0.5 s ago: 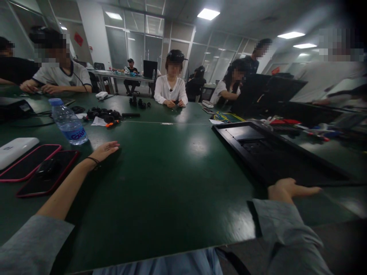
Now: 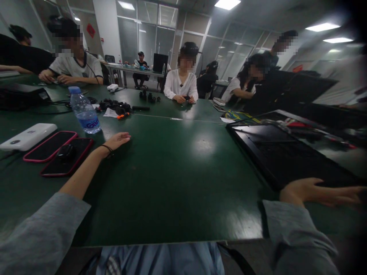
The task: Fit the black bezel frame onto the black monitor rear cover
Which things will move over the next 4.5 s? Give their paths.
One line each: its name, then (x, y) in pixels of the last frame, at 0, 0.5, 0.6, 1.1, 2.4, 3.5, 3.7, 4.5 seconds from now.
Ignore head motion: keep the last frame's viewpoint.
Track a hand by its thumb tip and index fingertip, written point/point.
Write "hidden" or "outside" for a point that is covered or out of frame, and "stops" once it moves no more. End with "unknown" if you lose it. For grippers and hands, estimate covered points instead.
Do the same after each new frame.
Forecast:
black bezel frame: hidden (245, 109) (220, 112) (177, 130) (180, 141) (189, 122) (192, 118) (196, 111)
black monitor rear cover: (281, 155) (281, 155) (281, 155) (281, 155) (281, 155) (281, 155) (256, 151) (190, 142)
left hand: (131, 140)/(129, 135) (132, 138)/(130, 132) (132, 135)/(128, 129) (134, 133)/(130, 133) (151, 155)/(150, 149) (146, 140)/(143, 139) (145, 138)/(141, 137) (143, 136)/(140, 134)

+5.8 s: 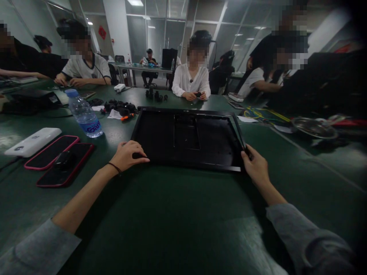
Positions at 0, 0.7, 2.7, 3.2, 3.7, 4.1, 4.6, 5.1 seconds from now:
black bezel frame: (187, 137) (185, 138) hidden hidden (310, 126) (247, 112) (195, 124) (185, 134)
black monitor rear cover: (187, 141) (185, 141) hidden hidden (307, 158) stops
left hand: (147, 158)/(145, 155) (137, 144)/(136, 140) (137, 144)/(136, 145) (135, 141)/(135, 144) (135, 140)/(135, 143) (128, 136)/(125, 133) (132, 139)/(124, 130) (131, 140)/(128, 135)

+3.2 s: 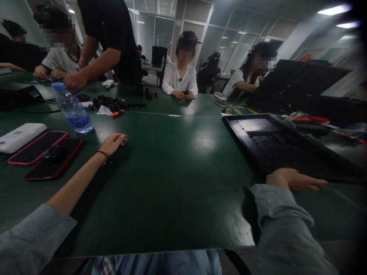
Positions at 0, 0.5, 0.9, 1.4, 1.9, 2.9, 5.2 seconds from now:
black bezel frame: hidden (269, 118) (223, 107) (181, 117) (174, 127) (173, 136) (180, 114)
left hand: (127, 135)/(127, 137) (126, 133)/(126, 137) (119, 130)/(117, 127) (124, 132)/(115, 124) (123, 133)/(120, 130) (126, 140)/(124, 137) (136, 138)/(133, 137)

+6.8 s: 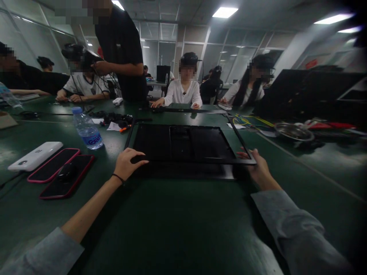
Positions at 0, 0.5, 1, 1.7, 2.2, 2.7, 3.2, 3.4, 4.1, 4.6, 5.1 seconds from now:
black bezel frame: (183, 134) (186, 142) (183, 147) (181, 147) (179, 146) (180, 146) (180, 147) stops
left hand: (148, 160)/(144, 156) (151, 168)/(147, 163) (151, 167)/(147, 166) (134, 154)/(132, 149) (131, 153)/(129, 148) stops
right hand: (251, 147)/(241, 150) (236, 152)/(238, 144) unknown

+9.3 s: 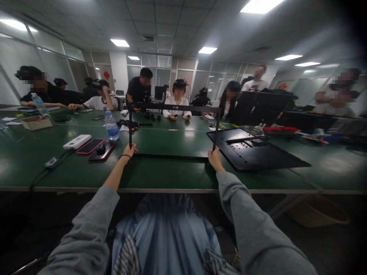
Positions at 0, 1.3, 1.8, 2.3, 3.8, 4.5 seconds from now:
black bezel frame: (174, 132) (172, 138) (172, 147) (172, 150) (177, 140) (173, 125)
black monitor rear cover: (249, 149) (249, 149) (249, 149) (249, 149) (251, 149) (205, 144)

